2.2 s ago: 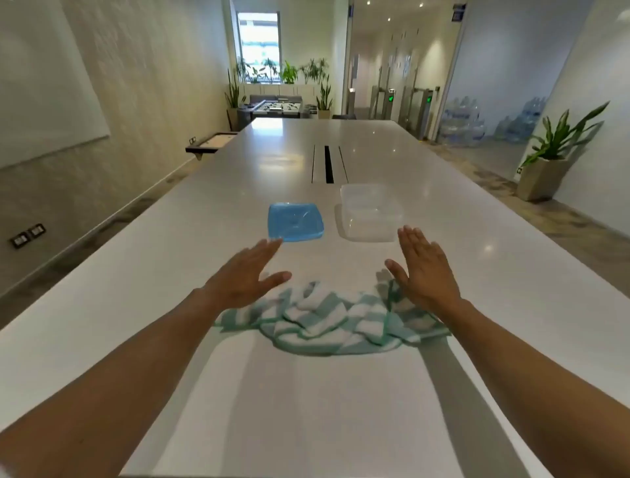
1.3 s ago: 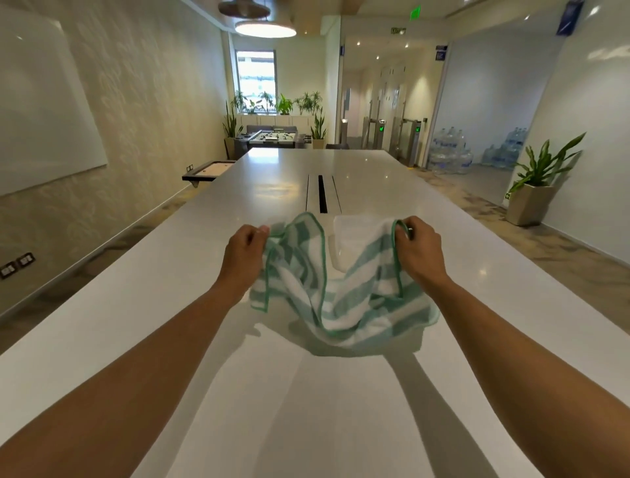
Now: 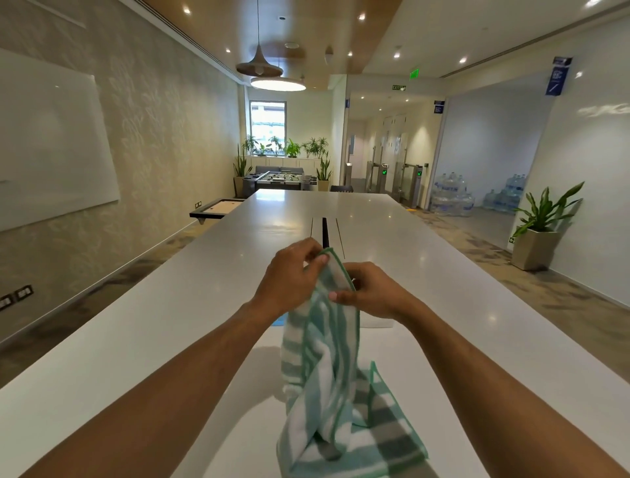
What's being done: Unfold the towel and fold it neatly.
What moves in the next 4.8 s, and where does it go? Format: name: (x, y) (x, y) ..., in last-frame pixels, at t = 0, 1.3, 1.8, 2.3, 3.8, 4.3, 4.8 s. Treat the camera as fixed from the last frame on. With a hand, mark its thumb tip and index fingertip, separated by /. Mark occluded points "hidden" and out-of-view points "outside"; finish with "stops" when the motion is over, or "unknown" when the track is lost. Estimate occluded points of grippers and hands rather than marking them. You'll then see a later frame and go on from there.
green and white striped towel: (330, 375) (335, 357) (335, 308) (340, 343) (334, 357) (335, 359) (334, 331)
left hand: (325, 252)/(323, 257) (328, 272)/(323, 278) (302, 236)/(305, 239) (280, 223)/(276, 223) (320, 256)/(320, 253) (333, 273)/(334, 264) (321, 272)/(312, 256)
right hand: (327, 291)/(325, 284) (330, 277)/(332, 274) (392, 244)/(380, 241) (384, 230)/(381, 230) (325, 258)/(324, 260) (330, 256)/(329, 264) (344, 220)/(338, 226)

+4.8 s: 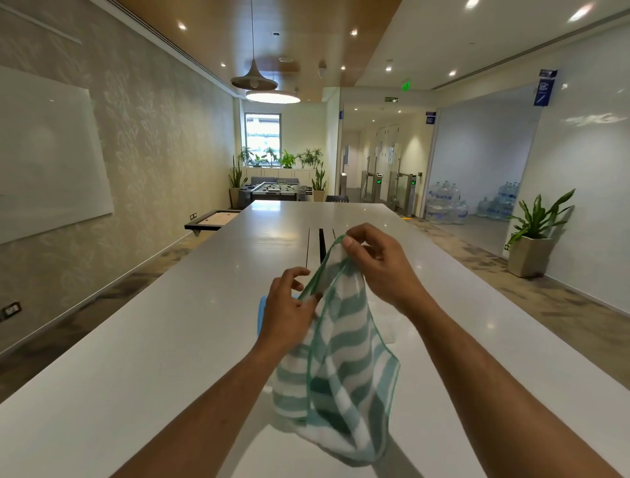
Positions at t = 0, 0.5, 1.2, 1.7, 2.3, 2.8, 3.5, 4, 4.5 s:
green and white striped towel: (337, 355) (352, 324) (334, 318) (339, 305) (309, 336) (326, 326) (364, 305) (370, 298) (362, 285)
left hand: (321, 289)/(312, 272) (288, 284)/(286, 284) (263, 217)/(267, 220) (279, 210)/(280, 212) (325, 222)/(315, 217) (329, 254)/(326, 245) (276, 293)/(268, 296) (259, 302)/(255, 302) (244, 242)/(242, 240)
right hand: (344, 236)/(339, 242) (402, 214)/(396, 221) (422, 226)/(415, 233) (426, 222)/(421, 225) (321, 232)/(319, 227) (343, 202)/(342, 205) (436, 197)/(430, 202) (427, 197)/(422, 199) (457, 204)/(455, 206)

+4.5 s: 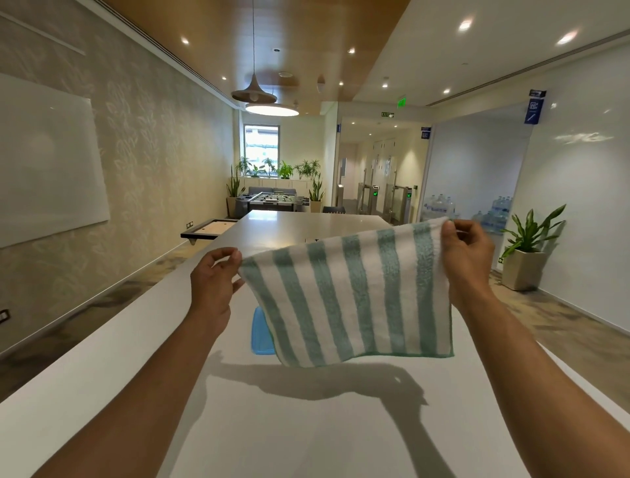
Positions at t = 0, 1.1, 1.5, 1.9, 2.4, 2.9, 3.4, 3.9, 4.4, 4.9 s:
green and white striped towel: (354, 296) (346, 315) (339, 302) (342, 319) (339, 313) (327, 314) (330, 353) (337, 342) (349, 341) (349, 318)
left hand: (240, 252)/(238, 251) (229, 248)/(235, 240) (239, 244)/(241, 239) (238, 250)/(235, 249) (231, 249)/(226, 236) (256, 247)/(251, 240) (329, 247)/(321, 240) (329, 255)/(330, 241) (336, 274)/(331, 239) (320, 285)/(305, 272)
right hand: (446, 219)/(445, 220) (440, 244)/(437, 246) (441, 241)/(440, 244) (440, 244)/(438, 247) (449, 247)/(443, 247) (407, 250)/(405, 253) (334, 248)/(334, 249) (340, 243)/(338, 245) (338, 252)/(339, 255) (388, 243)/(382, 250)

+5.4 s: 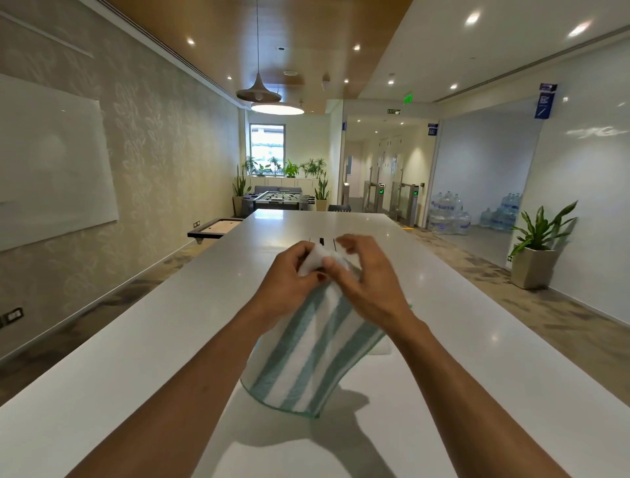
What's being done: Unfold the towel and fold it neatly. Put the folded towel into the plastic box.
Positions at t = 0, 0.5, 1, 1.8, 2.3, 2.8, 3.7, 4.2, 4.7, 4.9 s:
green and white striped towel: (313, 335) (334, 323) (346, 312) (326, 336) (327, 324) (328, 326) (335, 315) (351, 301) (365, 283) (351, 288)
left hand: (331, 269)/(330, 257) (330, 313)/(319, 283) (278, 275)/(292, 271) (326, 260)/(309, 261) (323, 259)/(344, 266) (332, 281)/(343, 276) (320, 305)/(305, 310) (320, 295)/(323, 313) (343, 312)/(342, 304) (344, 313)/(341, 307)
right hand: (328, 256)/(336, 239) (356, 243)/(359, 242) (418, 249)/(404, 256) (336, 261)/(343, 265) (325, 273)/(336, 264) (339, 287)/(345, 277) (354, 301)/(365, 288) (375, 305)/(370, 292) (382, 293)/(380, 273) (374, 299)/(369, 287)

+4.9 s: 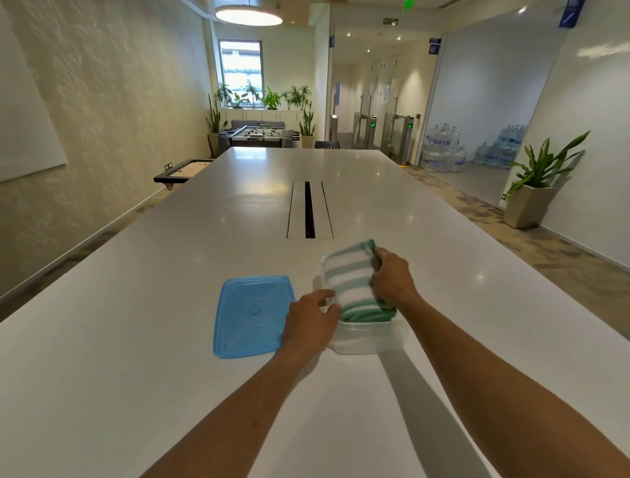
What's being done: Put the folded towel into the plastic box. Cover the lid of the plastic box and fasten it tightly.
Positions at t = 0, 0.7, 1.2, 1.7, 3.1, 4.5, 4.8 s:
green and white striped towel: (354, 284) (358, 310) (366, 330) (366, 330) (366, 330) (363, 321) (363, 323)
blue plastic lid: (254, 314) (254, 314) (254, 314) (274, 262) (360, 286) (363, 294) (362, 294)
left hand: (339, 300)/(334, 288) (339, 301)/(331, 283) (304, 340)/(298, 330) (267, 280)/(268, 286) (325, 308)/(321, 314) (322, 269)/(321, 282) (324, 252)/(325, 273)
right hand: (379, 273)/(373, 254) (338, 312)/(346, 284) (370, 285)/(385, 279) (381, 279)/(388, 272) (398, 283)/(395, 295) (380, 269)/(373, 279) (375, 246)/(374, 268)

